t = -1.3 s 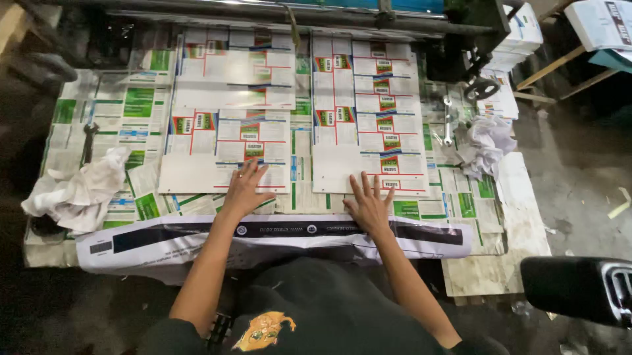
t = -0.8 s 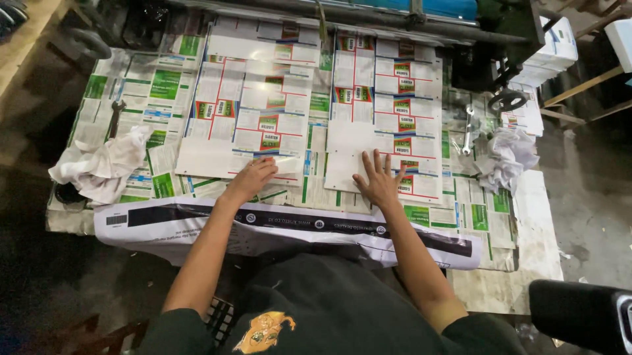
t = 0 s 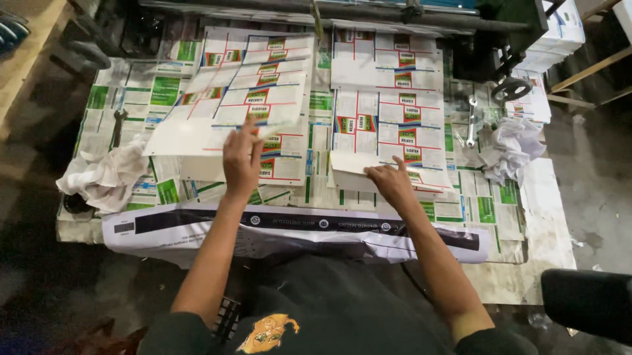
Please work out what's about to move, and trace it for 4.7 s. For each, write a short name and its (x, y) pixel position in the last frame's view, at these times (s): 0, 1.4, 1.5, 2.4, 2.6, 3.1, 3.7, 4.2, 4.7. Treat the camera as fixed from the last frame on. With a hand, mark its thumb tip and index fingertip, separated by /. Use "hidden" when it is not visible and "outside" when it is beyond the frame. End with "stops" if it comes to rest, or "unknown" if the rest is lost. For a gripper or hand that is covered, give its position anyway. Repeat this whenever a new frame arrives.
printed label sheet: (237, 97) (256, 68) (256, 65) (259, 34) hidden hidden hidden hidden hidden
printed label sheet: hidden (237, 152) (237, 152) (247, 112) (248, 107) (249, 112) (251, 90) (256, 71) (253, 53)
printed label sheet: hidden hidden hidden hidden hidden hidden hidden (238, 156) (245, 135)
printed label sheet: (388, 138) (381, 114) (381, 106) (381, 73) (383, 57) (383, 57) hidden hidden hidden
printed label sheet: hidden hidden hidden (385, 156) (386, 148) (390, 129) (390, 116) (394, 114) (383, 106)
left hand: (264, 141)/(258, 135) (286, 134)/(290, 114) (287, 133)/(287, 112) (274, 164)/(272, 162) (276, 160)/(271, 157) (279, 178)/(279, 161) (279, 154)/(284, 147) (284, 136)/(283, 113) (274, 192)/(273, 164)
right hand: (367, 181)/(362, 171) (353, 202)/(363, 175) (352, 194)/(363, 167) (351, 187)/(361, 150) (358, 191)/(360, 162) (364, 182)/(372, 180) (367, 191)/(366, 183) (379, 189)/(370, 176) (348, 189)/(358, 161)

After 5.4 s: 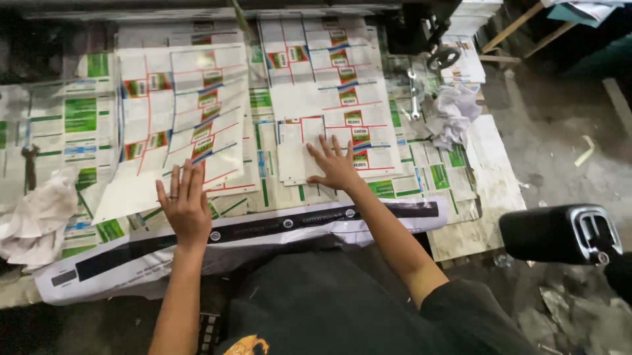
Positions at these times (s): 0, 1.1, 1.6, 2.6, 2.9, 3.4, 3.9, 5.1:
printed label sheet: (178, 126) (178, 93) (180, 77) (168, 34) hidden hidden hidden hidden
printed label sheet: hidden hidden (182, 170) (175, 120) (173, 113) (152, 104) (168, 105) (158, 57)
printed label sheet: (326, 69) (309, 11) hidden hidden hidden hidden hidden hidden
printed label sheet: (338, 150) (329, 99) (328, 108) (311, 99) (305, 78) (293, 41) (293, 41) hidden
printed label sheet: hidden hidden hidden hidden hidden (319, 136) (315, 112) (309, 100)
left hand: (204, 186)/(203, 166) (223, 157)/(223, 140) (229, 141)/(220, 119) (220, 178)/(219, 174) (220, 180)/(217, 173) (209, 166)/(210, 154) (224, 177)/(227, 166) (231, 201)/(223, 172)
right hand: (307, 177)/(311, 140) (330, 167)/(329, 163) (338, 189)/(320, 177) (306, 163)/(312, 136) (304, 155)/(310, 128) (307, 184)/(307, 149) (319, 170)/(326, 170) (309, 197)/(312, 169)

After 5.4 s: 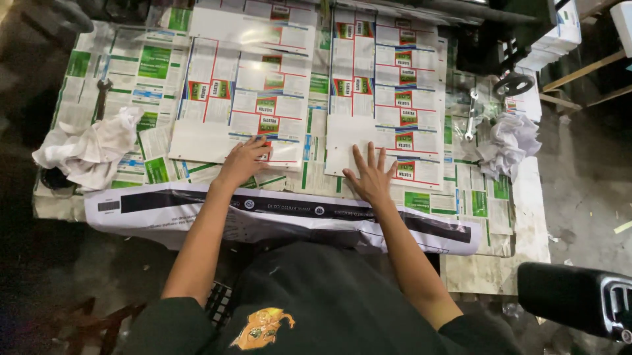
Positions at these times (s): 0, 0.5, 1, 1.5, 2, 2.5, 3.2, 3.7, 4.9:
printed label sheet: (243, 104) (246, 87) (240, 81) (248, 83) (249, 86) (256, 60) (257, 42) hidden hidden
printed label sheet: hidden hidden hidden hidden hidden (234, 146) (246, 115) (248, 96) (254, 76)
printed label sheet: (385, 94) (385, 77) (390, 45) (390, 45) hidden hidden hidden hidden hidden
printed label sheet: hidden (384, 162) (384, 139) (390, 119) (390, 106) (412, 94) (387, 103) (386, 83) (391, 35)
printed label sheet: hidden hidden hidden hidden hidden hidden hidden (386, 169) (395, 117)
left hand: (268, 168)/(271, 149) (269, 155)/(264, 151) (261, 143)/(261, 144) (269, 157)/(276, 146) (274, 160)/(280, 151) (281, 123)/(284, 109) (274, 175)/(274, 152) (271, 156)/(272, 150) (276, 147)/(277, 130)
right hand: (344, 171)/(355, 146) (342, 154)/(355, 128) (351, 182)/(354, 152) (359, 167)/(373, 168) (366, 164)/(369, 163) (394, 136)/(393, 129) (357, 186)/(365, 161) (350, 154)/(362, 128) (372, 167)/(372, 163)

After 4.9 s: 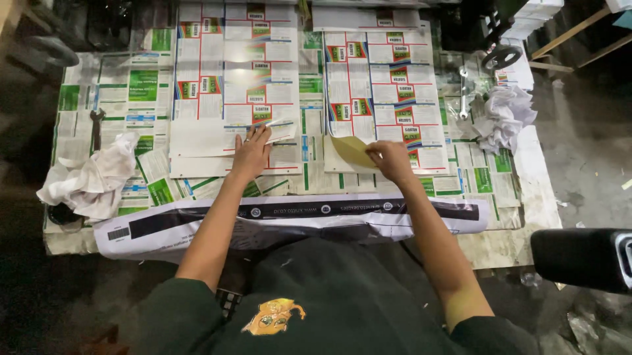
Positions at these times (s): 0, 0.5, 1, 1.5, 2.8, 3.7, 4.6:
printed label sheet: (235, 77) (233, 58) (230, 34) (230, 34) hidden hidden hidden
printed label sheet: hidden (228, 143) (233, 124) (233, 102) (231, 76) (229, 45) hidden
printed label sheet: hidden hidden hidden hidden (223, 164) (230, 126) (227, 96)
printed label sheet: (383, 101) (384, 83) (375, 89) (370, 69) (364, 15) hidden hidden
printed label sheet: hidden hidden hidden (381, 155) (380, 96) (369, 89) (364, 69)
left hand: (269, 146)/(268, 129) (274, 119)/(269, 94) (272, 176)/(269, 151) (265, 166)/(268, 151) (268, 146)/(269, 132) (275, 176)/(267, 147) (265, 157)/(267, 147)
right hand: (367, 153)/(366, 150) (357, 174)/(354, 159) (345, 179)/(355, 149) (336, 147)/(346, 118) (376, 169)/(371, 158) (350, 183)/(358, 155) (342, 139)/(351, 113)

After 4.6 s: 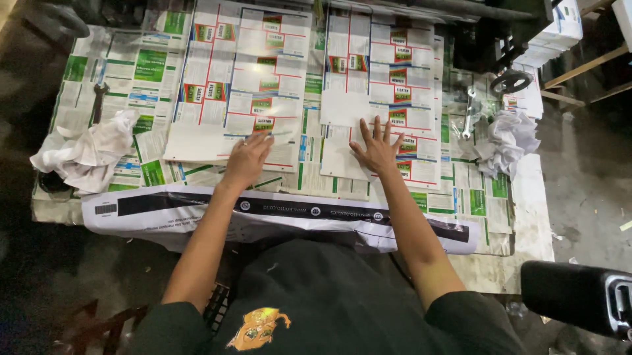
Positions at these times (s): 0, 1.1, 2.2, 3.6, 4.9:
printed label sheet: (240, 87) (242, 80) (241, 37) hidden hidden
printed label sheet: hidden hidden (232, 116) (239, 85) (234, 28)
printed label sheet: (381, 77) (384, 31) hidden hidden hidden
printed label sheet: (381, 163) (389, 111) (377, 97) (381, 42) hidden
printed label sheet: hidden hidden hidden (381, 130) (382, 99)
left hand: (271, 153)/(274, 143) (275, 152)/(278, 139) (272, 176)/(268, 150) (265, 164)/(270, 151) (274, 174)/(265, 146)
right hand: (350, 144)/(362, 119) (366, 174)/(365, 172) (352, 187)/(360, 160) (355, 177)/(351, 162) (349, 201)/(356, 174)

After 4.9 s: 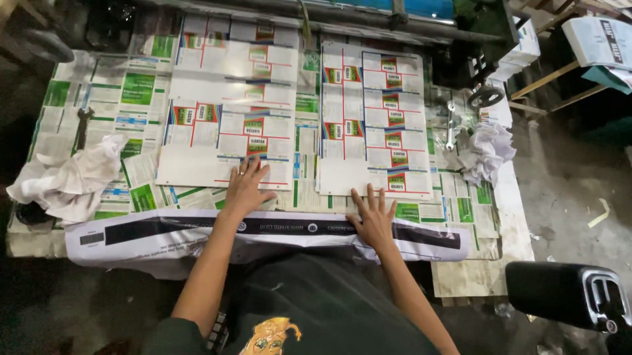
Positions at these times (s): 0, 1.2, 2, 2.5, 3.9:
printed label sheet: (227, 143) (227, 107) (227, 114) (230, 76) hidden
printed label sheet: hidden hidden hidden (218, 161) (231, 118)
printed label sheet: (374, 120) (371, 88) (363, 62) hidden hidden
printed label sheet: hidden (369, 167) (382, 130) (370, 123) (366, 87)
left hand: (274, 193)/(265, 167) (249, 173)/(253, 153) (262, 175)/(263, 159) (271, 154)/(270, 129) (259, 183)/(259, 172)
right hand: (347, 216)/(353, 190) (333, 205)/(339, 168) (370, 165)/(368, 158) (338, 218)/(344, 193) (359, 179)/(360, 181)

